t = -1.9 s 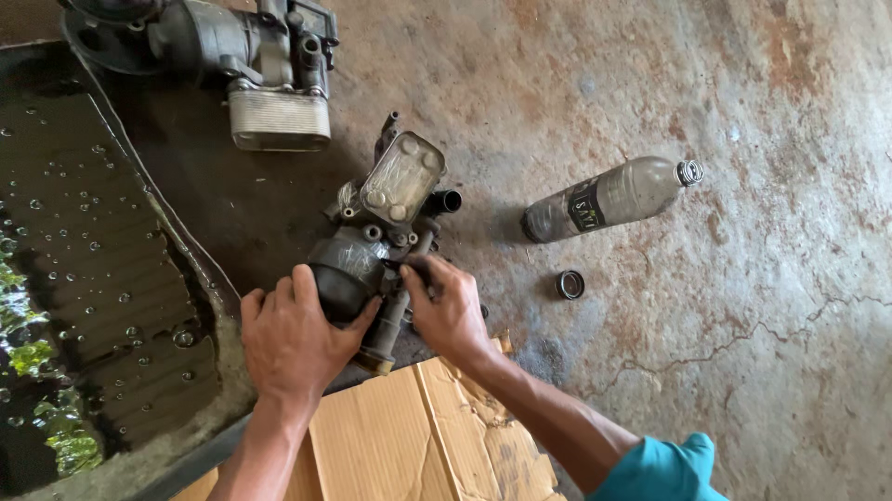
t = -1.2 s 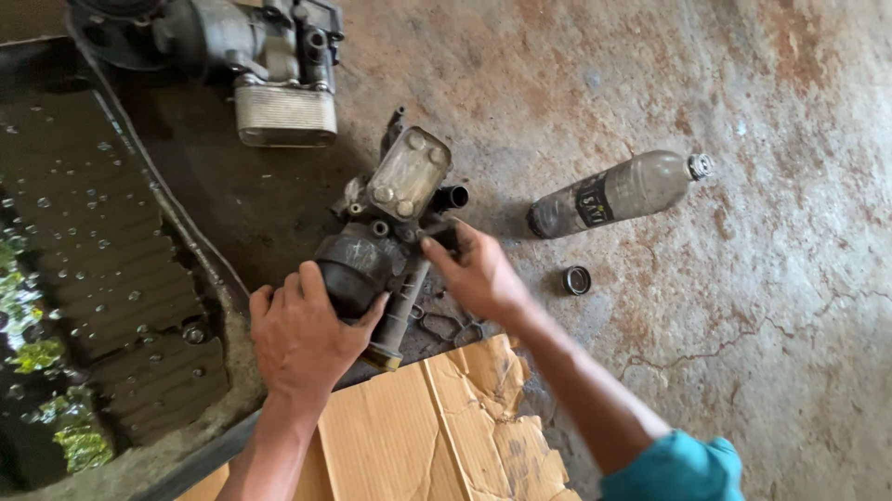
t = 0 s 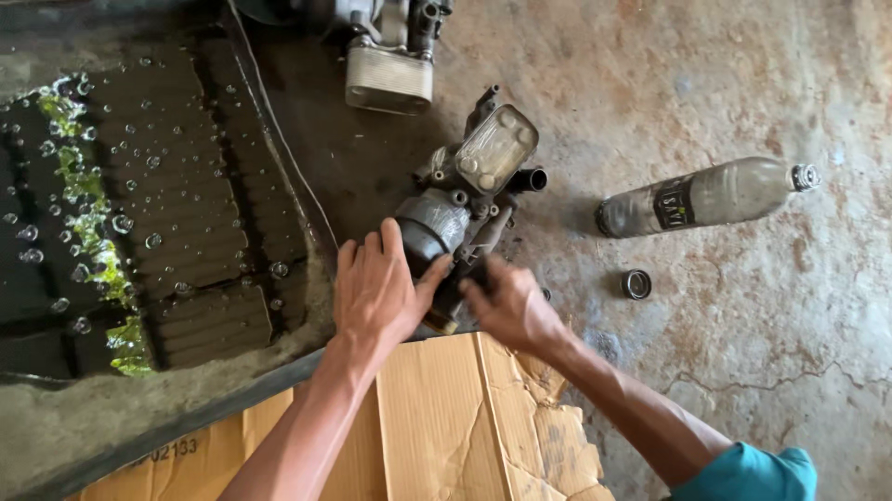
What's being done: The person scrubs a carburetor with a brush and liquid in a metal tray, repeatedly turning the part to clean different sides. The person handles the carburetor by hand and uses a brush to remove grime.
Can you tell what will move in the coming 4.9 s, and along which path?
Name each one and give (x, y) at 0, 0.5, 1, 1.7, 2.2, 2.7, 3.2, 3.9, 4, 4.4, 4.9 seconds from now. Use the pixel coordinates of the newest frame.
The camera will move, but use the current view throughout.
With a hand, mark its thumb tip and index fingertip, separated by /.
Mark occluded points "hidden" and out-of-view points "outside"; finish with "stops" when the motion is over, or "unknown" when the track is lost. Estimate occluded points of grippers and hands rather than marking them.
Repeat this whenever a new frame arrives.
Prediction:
small flat metal scraper: (475, 274) (458, 272) (486, 267) (485, 297) (480, 273) (464, 293) (465, 269) (490, 284) (498, 276) (493, 284) (503, 251)
left hand: (446, 262)/(389, 228) (450, 329)/(409, 299) (451, 330)/(415, 299) (448, 326)/(419, 289) (448, 323)/(415, 287) (448, 326)/(415, 288) (445, 322)/(407, 288) (450, 329)/(411, 292) (454, 328)/(413, 289) (448, 327)/(408, 292) (446, 330)/(404, 284)
right hand: (467, 285)/(472, 282) (449, 281)/(452, 268) (476, 286)/(476, 271) (464, 301)/(464, 293) (475, 281)/(472, 285) (455, 287)/(459, 289) (461, 282)/(460, 293) (476, 298)/(471, 289) (478, 289)/(475, 280) (480, 296)/(477, 290) (496, 259)/(494, 259)

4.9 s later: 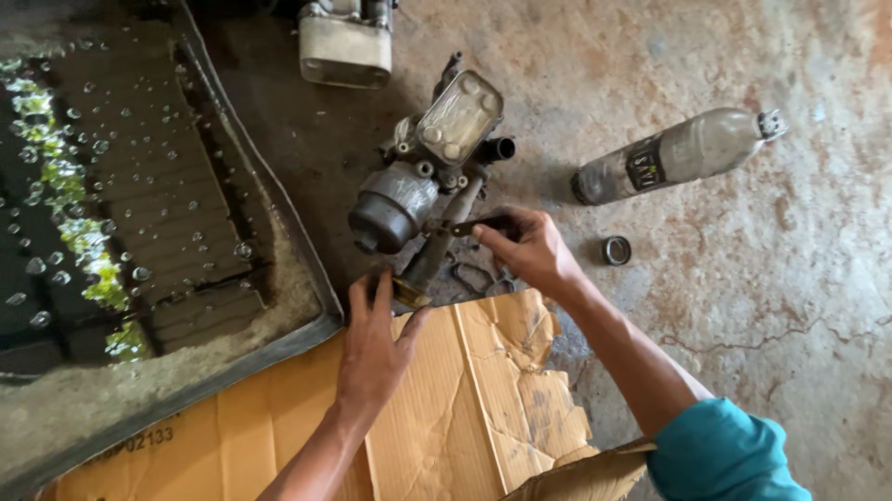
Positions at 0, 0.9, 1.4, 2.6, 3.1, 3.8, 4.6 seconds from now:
grimy engine part (carburetor) with black dome and yellow cap: (429, 175) (428, 177) (420, 173) (439, 180) (409, 184) (411, 181) (411, 170)
small flat metal scraper: (482, 225) (442, 245) (454, 257) (520, 196) (438, 216) (435, 196) (418, 208)
left hand: (428, 308)/(384, 267) (431, 310)/(384, 266) (425, 307)/(379, 267) (432, 280)/(419, 270) (435, 290)/(399, 276) (446, 283)/(387, 261) (446, 285)/(381, 244)
right hand: (475, 234)/(475, 235) (438, 258)/(445, 255) (453, 270)/(459, 267) (508, 203)/(503, 199) (432, 240)/(420, 235) (436, 220)/(435, 217) (422, 230)/(418, 217)

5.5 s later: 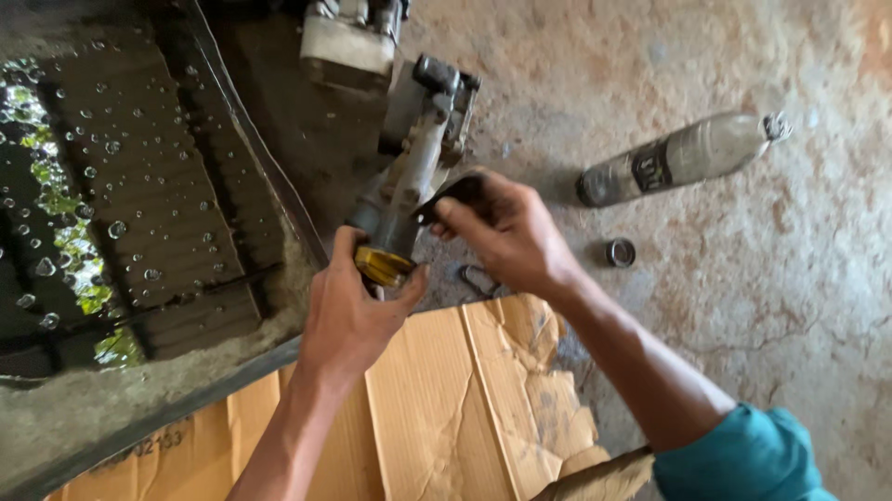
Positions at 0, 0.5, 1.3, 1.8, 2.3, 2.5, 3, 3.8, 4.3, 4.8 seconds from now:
grimy engine part (carburetor) with black dome and yellow cap: (415, 164) (414, 170) (409, 161) (406, 167) (432, 159) (433, 164) (442, 161) (460, 186) (461, 182) (463, 194)
small flat metal scraper: (449, 199) (433, 207) (442, 211) (450, 133) (471, 139) (481, 137) (482, 174) (489, 216) (516, 219) (513, 193)
left hand: (425, 274)/(378, 243) (429, 283)/(381, 253) (420, 280)/(370, 254) (431, 283)/(378, 254) (453, 263)/(423, 252) (464, 263)/(425, 252) (470, 271)/(433, 243) (485, 314)/(448, 261) (477, 308)/(449, 267) (477, 315)/(445, 275)
right hand: (441, 208)/(436, 203) (424, 224)/(420, 217) (436, 222)/(432, 222) (436, 149)/(437, 147) (456, 156)/(454, 160) (476, 155)/(477, 157) (475, 175)/(480, 171) (496, 220)/(498, 218) (511, 223)/(510, 222) (511, 200)/(507, 189)

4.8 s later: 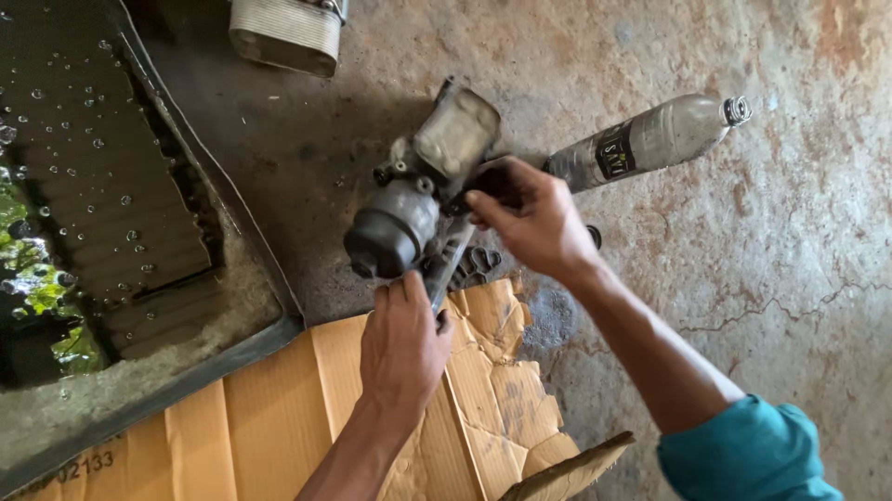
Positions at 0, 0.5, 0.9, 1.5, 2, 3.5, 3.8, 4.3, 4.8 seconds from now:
grimy engine part (carburetor) with black dome and yellow cap: (426, 189) (438, 202) (422, 199) (425, 208) (419, 202) outside outside outside outside
small flat metal scraper: (481, 188) (469, 212) (429, 185) (387, 211) (351, 185) (138, 405) stops
left hand: (444, 318)/(409, 276) (446, 305)/(403, 289) (419, 274)/(334, 222) (407, 260)/(356, 233) (409, 261)/(362, 235) outside unknown
right hand: (476, 196)/(472, 184) (442, 223)/(441, 219) (432, 192)/(434, 191) (429, 230)/(421, 209) (422, 235)/(401, 209) (452, 141)/(450, 96) outside outside outside

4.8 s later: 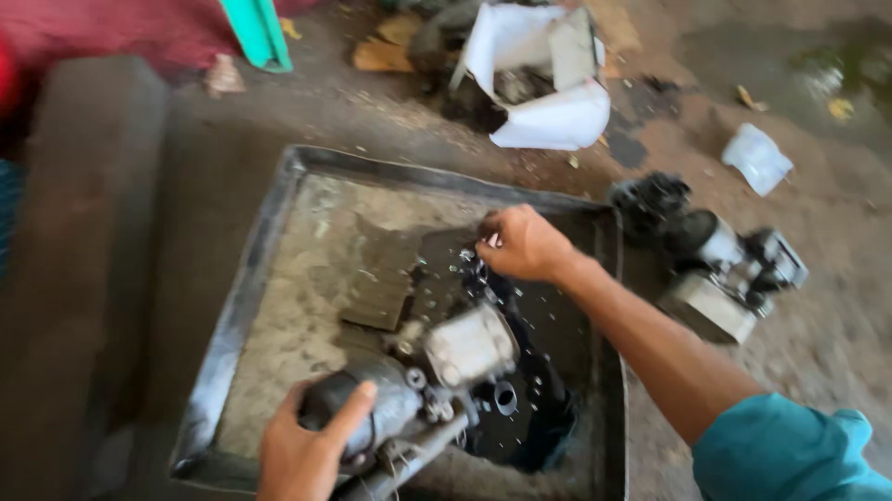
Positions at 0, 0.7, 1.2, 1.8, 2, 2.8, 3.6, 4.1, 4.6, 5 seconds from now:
grimy engine part (carburetor) with black dome and yellow cap: (421, 390) (428, 310) (457, 298) (465, 293) (464, 291) (471, 294) (473, 295) (467, 293) (461, 282) (461, 282)
dark wire scrubbing pad: (489, 231) (574, 249) (563, 338) (567, 294) (553, 307) (567, 324) (524, 303) (557, 318) (539, 345) (524, 362)
left hand: (366, 390)/(341, 385) (391, 326)/(352, 331) (467, 331)/(408, 283) (482, 326)/(426, 297) (481, 319)/(421, 294) (489, 327)/(424, 306) (489, 324)/(429, 308) (487, 322)/(420, 308) (480, 305)/(414, 305) (481, 300)/(415, 299)
right hand: (486, 247)/(484, 237) (523, 298)/(520, 256) (539, 353)/(522, 318) (511, 304)/(517, 291) (501, 305)/(509, 288) (555, 343)/(551, 315) (519, 325)/(490, 308) (563, 335)/(547, 302) (527, 338)/(523, 309) (509, 383)/(496, 341)

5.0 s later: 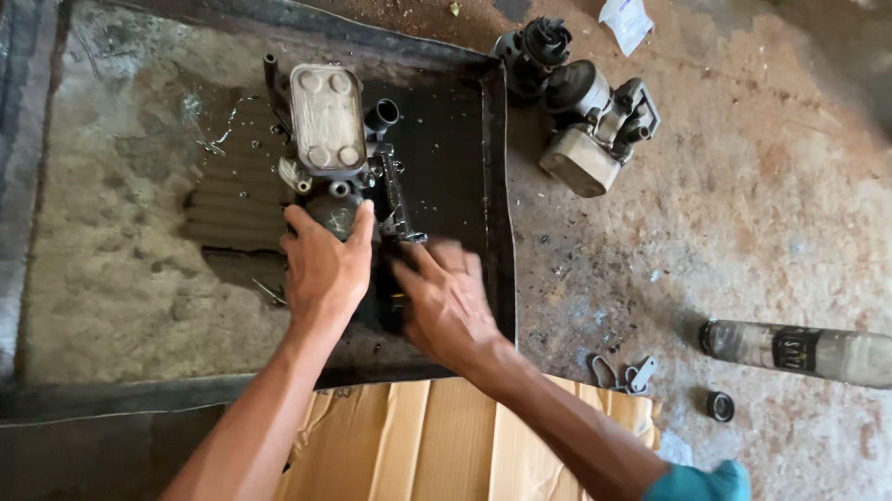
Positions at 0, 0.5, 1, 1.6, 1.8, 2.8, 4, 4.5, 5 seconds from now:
grimy engine part (carburetor) with black dome and yellow cap: (344, 184) (351, 180) (346, 179) (347, 184) (346, 189) (351, 186) (346, 183) (363, 191) (358, 201)
dark wire scrubbing pad: (411, 257) (416, 242) (456, 247) (433, 276) (444, 274) (467, 261) (434, 218) (465, 213) (417, 187)
left hand: (369, 203)/(288, 206) (377, 205)/(295, 206) (372, 203)/(290, 207) (370, 204)/(299, 214) (371, 203)/(297, 212) (379, 211)/(302, 218) (376, 205)/(293, 202) (380, 223)/(311, 207) (374, 223)/(303, 210)
right hand: (405, 293)/(388, 249) (415, 293)/(404, 260) (481, 279)/(459, 247) (441, 307)/(419, 272) (444, 304)/(431, 268) (475, 291)/(472, 250) (418, 215)/(426, 197) (448, 222)/(457, 203) (404, 189)/(402, 164)

